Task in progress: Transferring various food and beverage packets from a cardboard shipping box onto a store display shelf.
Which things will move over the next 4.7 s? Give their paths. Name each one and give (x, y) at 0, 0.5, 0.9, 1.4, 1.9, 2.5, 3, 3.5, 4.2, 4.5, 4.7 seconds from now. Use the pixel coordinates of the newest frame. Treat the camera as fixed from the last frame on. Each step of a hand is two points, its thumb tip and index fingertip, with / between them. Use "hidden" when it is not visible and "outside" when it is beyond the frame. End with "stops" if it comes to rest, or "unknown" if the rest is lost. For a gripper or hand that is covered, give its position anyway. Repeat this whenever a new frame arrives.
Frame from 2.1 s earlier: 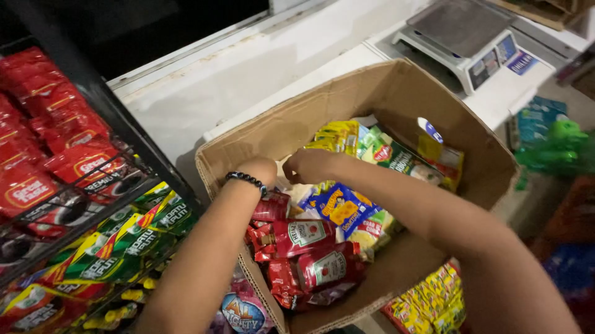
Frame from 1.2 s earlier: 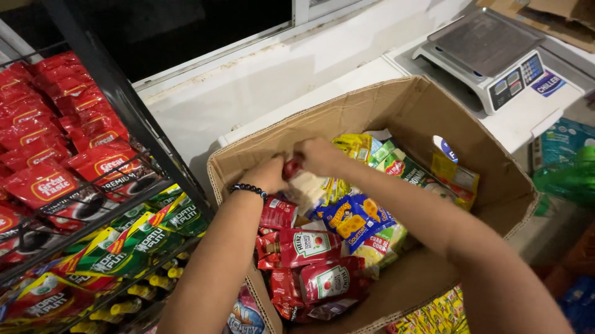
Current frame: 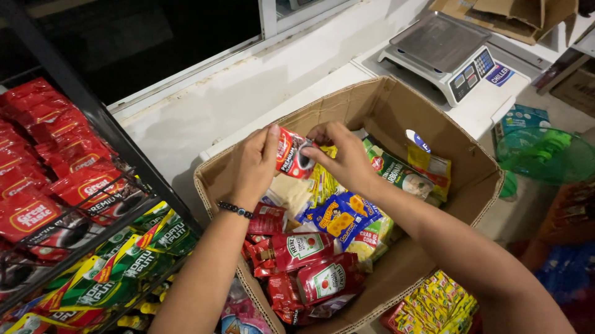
red Great Taste coffee packet: (294, 154) (299, 139) (302, 130) (309, 155) (321, 173) (327, 173) (290, 145) (292, 140) (299, 143) stops
left hand: (273, 127)/(276, 140) (265, 125)/(281, 117) (289, 136)/(295, 124) (289, 135)/(293, 136) (308, 173)/(300, 170) (307, 172)/(297, 169) (277, 131)/(275, 138) (304, 149)/(279, 127) (308, 150)/(285, 129) (301, 144)/(287, 127) (289, 140)/(280, 125)
right hand: (304, 153)/(313, 136) (321, 136)/(317, 136) (320, 139)/(317, 135) (323, 139)/(320, 115) (333, 168)/(336, 158) (332, 152)/(334, 145) (317, 154)/(314, 157) (313, 147)/(308, 146) (317, 142)/(314, 143) (315, 138)/(309, 142) (316, 139)/(311, 139)

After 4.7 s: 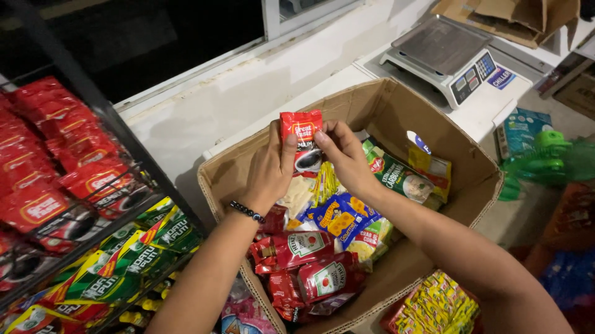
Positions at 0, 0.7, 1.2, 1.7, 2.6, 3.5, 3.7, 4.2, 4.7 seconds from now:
red Great Taste coffee packet: (303, 141) (230, 174) (82, 216) outside outside outside outside outside outside
left hand: (294, 135)/(285, 120) (170, 182)/(185, 168) outside outside outside outside outside outside outside
right hand: (320, 135)/(316, 135) (242, 169)/(240, 153) (64, 225)/(60, 197) outside outside outside outside outside outside

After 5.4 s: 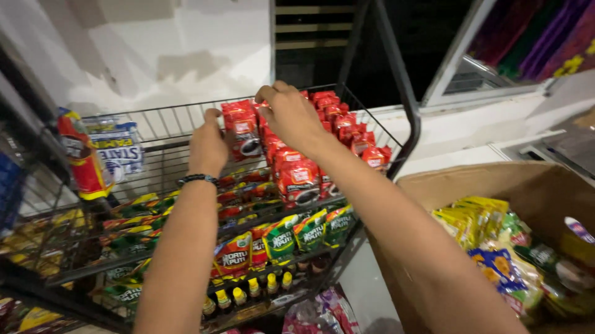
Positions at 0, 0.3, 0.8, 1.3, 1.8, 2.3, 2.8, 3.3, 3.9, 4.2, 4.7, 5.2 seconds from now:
red Great Taste coffee packet: hidden hidden hidden hidden hidden hidden hidden (441, 284) (432, 279) (480, 240) (512, 203) (548, 195)
red Heinz ketchup pouch: hidden (471, 285) (471, 285) (471, 285) (471, 285) (471, 285) (473, 275) (494, 225) (507, 231) stops
blue and yellow snack packets: (496, 269) (496, 269) (496, 269) (496, 269) (526, 283) (542, 269) (576, 260) stops
left hand: (231, 133)/(218, 115) (225, 105)/(212, 84) (444, 143)/(446, 122) (531, 259)/(520, 246) (504, 268)/(499, 267) (481, 269)/(474, 256) (477, 260)/(463, 249) (446, 230)/(438, 231) (467, 232)/(451, 227) (502, 208)/(471, 216) (531, 184)/(506, 186) (573, 195)/(553, 184)
right hand: (262, 111)/(261, 100) (388, 133)/(389, 127) (561, 214)/(545, 215) (525, 242)/(523, 238) (525, 281)/(516, 278) (522, 262)/(511, 256) (497, 287)/(474, 265) (501, 249)/(494, 235) (458, 286)/(441, 270) (502, 231)/(489, 221) (547, 194)/(540, 205) (577, 190)/(576, 183)

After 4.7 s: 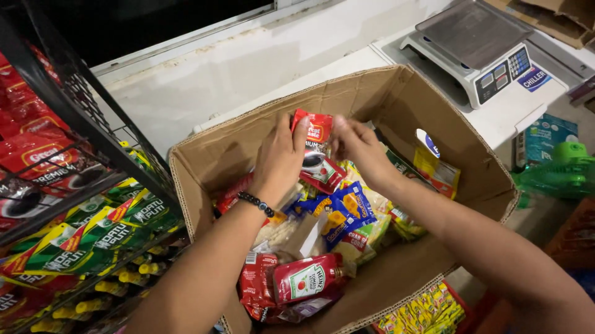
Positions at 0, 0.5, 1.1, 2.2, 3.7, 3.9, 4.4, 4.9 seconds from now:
red Great Taste coffee packet: (312, 141) (329, 127) (344, 174) (329, 156) (332, 152) stops
left hand: (306, 118)/(294, 123) (328, 132)/(309, 119) (345, 153)/(325, 159) (331, 144)/(316, 140) (339, 152)/(315, 142) (348, 165)/(326, 140) (349, 167)/(329, 135) (341, 148)/(327, 134)
right hand: (340, 123)/(337, 138) (354, 116)/(357, 105) (352, 141)/(356, 149) (345, 131)/(350, 118) (345, 124)/(344, 128) (349, 123)/(347, 127) (351, 118)/(342, 138) (349, 120)/(346, 132)

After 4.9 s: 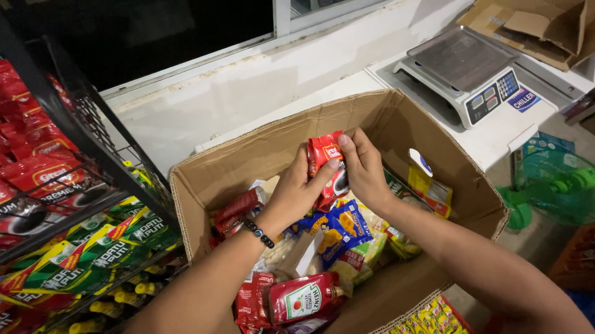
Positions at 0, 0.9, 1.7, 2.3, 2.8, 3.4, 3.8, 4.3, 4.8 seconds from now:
red Great Taste coffee packet: (328, 169) (329, 174) (272, 200) (65, 251) outside outside outside outside outside
left hand: (335, 164)/(322, 151) (324, 152)/(315, 149) (248, 184)/(247, 166) outside/(33, 232) outside outside outside outside outside
right hand: (343, 138)/(340, 149) (341, 140)/(339, 153) (279, 146)/(264, 149) (88, 193)/(105, 211) outside outside outside outside outside

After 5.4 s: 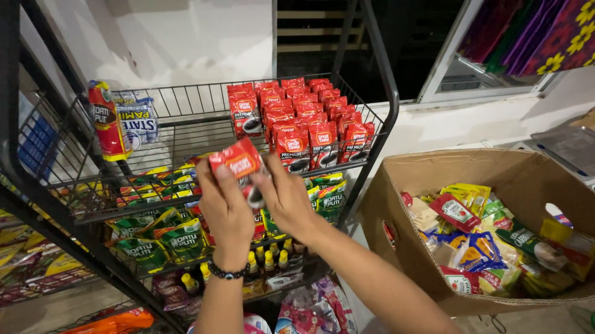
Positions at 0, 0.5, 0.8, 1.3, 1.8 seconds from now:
red Great Taste coffee packet: (242, 173) (235, 117) (240, 102) (244, 114) (242, 114)
left hand: (223, 167)/(220, 158) (220, 116)/(210, 100) (230, 98)/(220, 89) (236, 113)/(229, 103) (230, 122)/(229, 107)
right hand: (257, 174)/(259, 163) (245, 116)/(253, 86) (247, 100)/(248, 65) (259, 106)/(258, 89) (259, 103)/(256, 96)

